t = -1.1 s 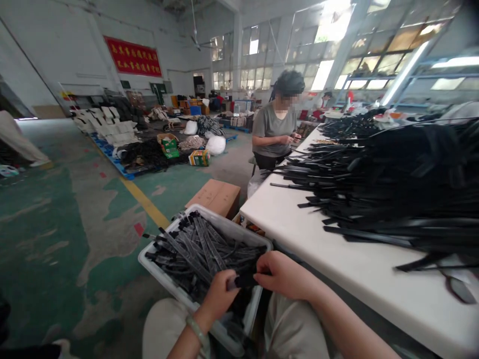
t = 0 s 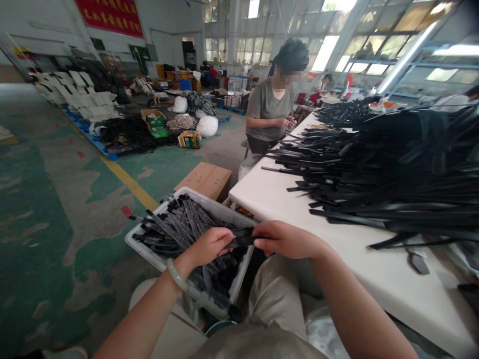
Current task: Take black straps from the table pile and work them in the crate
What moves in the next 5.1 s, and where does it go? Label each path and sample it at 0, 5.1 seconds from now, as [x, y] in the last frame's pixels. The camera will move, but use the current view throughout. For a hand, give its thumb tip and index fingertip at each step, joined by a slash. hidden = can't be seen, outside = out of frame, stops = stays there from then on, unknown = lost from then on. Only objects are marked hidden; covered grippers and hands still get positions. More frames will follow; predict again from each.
right hand: [254, 245]/[260, 251] [317, 215]/[311, 212]

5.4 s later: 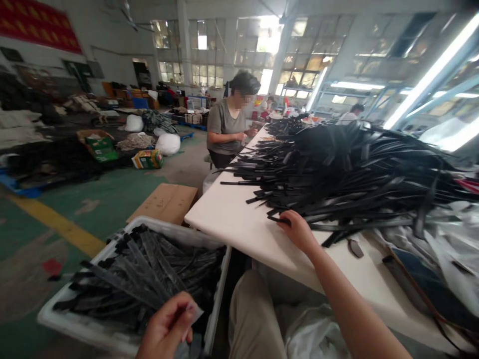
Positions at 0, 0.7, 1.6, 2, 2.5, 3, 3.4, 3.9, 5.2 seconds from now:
black strap: [318, 224] [275, 264] [276, 279] [246, 307] [200, 289] [203, 300] [209, 296] [188, 301] [132, 332]
clear plastic sleeve: [191, 314] [181, 337] [186, 340] outside [169, 315] [165, 330] [184, 323] [180, 312] [149, 317]
left hand: [193, 307]/[194, 315] [182, 331]/[184, 339] [185, 331]/[190, 347] [201, 331]/[205, 354] [180, 296]/[178, 319] [187, 306]/[189, 308] [200, 293]/[205, 306] [199, 305]/[200, 289] [175, 303]/[194, 258]
right hand: [280, 222]/[278, 222] [212, 328]/[219, 333] [234, 319]/[239, 320] [214, 342]/[225, 344] [238, 271]/[253, 279] [252, 259]/[257, 259] [257, 250]/[266, 252] [244, 264]/[261, 271] [179, 295]/[193, 304]

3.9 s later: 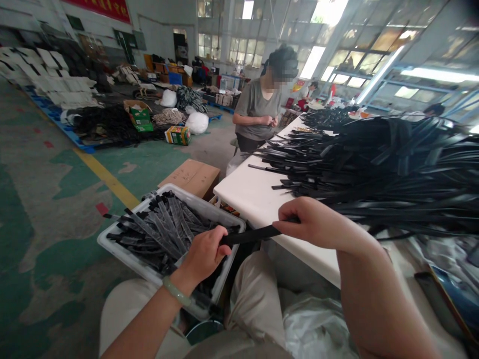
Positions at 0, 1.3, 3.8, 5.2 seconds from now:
black strap: [228, 240] [195, 245] hidden hidden
clear plastic sleeve: [213, 251] [195, 245] hidden hidden
left hand: [231, 249]/[228, 242] [219, 238]/[227, 216] [214, 286]/[222, 271] unknown
right hand: [277, 227]/[292, 236] [217, 237]/[227, 246] [233, 295]/[217, 281] [337, 218]/[332, 212]

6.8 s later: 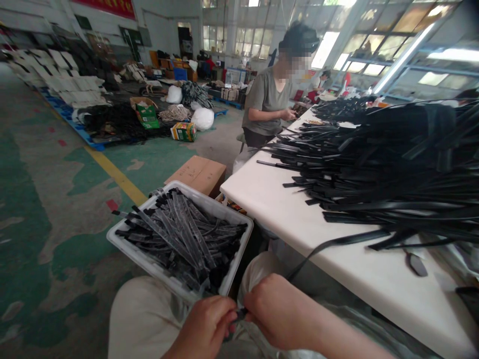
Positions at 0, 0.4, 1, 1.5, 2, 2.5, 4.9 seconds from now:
black strap: [308, 257] [275, 273] [230, 274] [224, 272] [225, 255] [210, 246] hidden
clear plastic sleeve: [231, 317] [214, 301] [174, 295] [212, 279] [213, 256] [210, 246] hidden
left hand: [230, 310]/[232, 330] [219, 288]/[220, 306] [226, 266]/[221, 286] [212, 296]/[204, 246] [220, 255]/[224, 258] [232, 243]/[232, 248] unknown
right hand: [252, 320]/[258, 320] [262, 279]/[270, 285] [248, 268]/[255, 269] [250, 277]/[253, 277] [273, 262]/[280, 271] [261, 261]/[271, 273] unknown

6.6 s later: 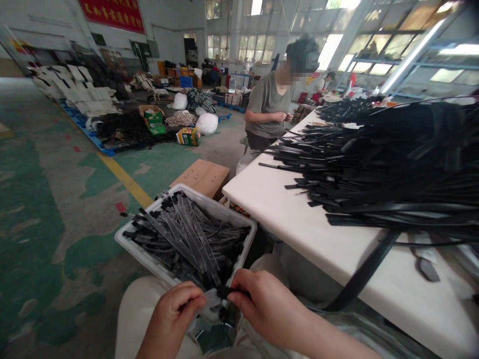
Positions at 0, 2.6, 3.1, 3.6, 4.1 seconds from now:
black strap: [350, 291] hidden [214, 306] [199, 305] [146, 209]
clear plastic sleeve: [210, 299] [176, 313] [176, 305] [176, 296] [133, 208]
left hand: [206, 295]/[205, 310] [231, 302]/[216, 304] [221, 303]/[202, 306] [214, 314]/[209, 302] [79, 314]/[25, 296]

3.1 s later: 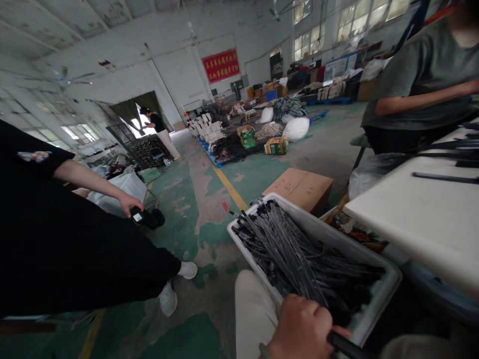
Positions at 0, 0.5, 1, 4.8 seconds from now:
black strap: [335, 341] [320, 325] [293, 211] hidden
clear plastic sleeve: [295, 310] [299, 301] [293, 211] hidden
left hand: [359, 347]/[327, 331] [347, 353]/[338, 333] [239, 273]/[214, 248] unknown

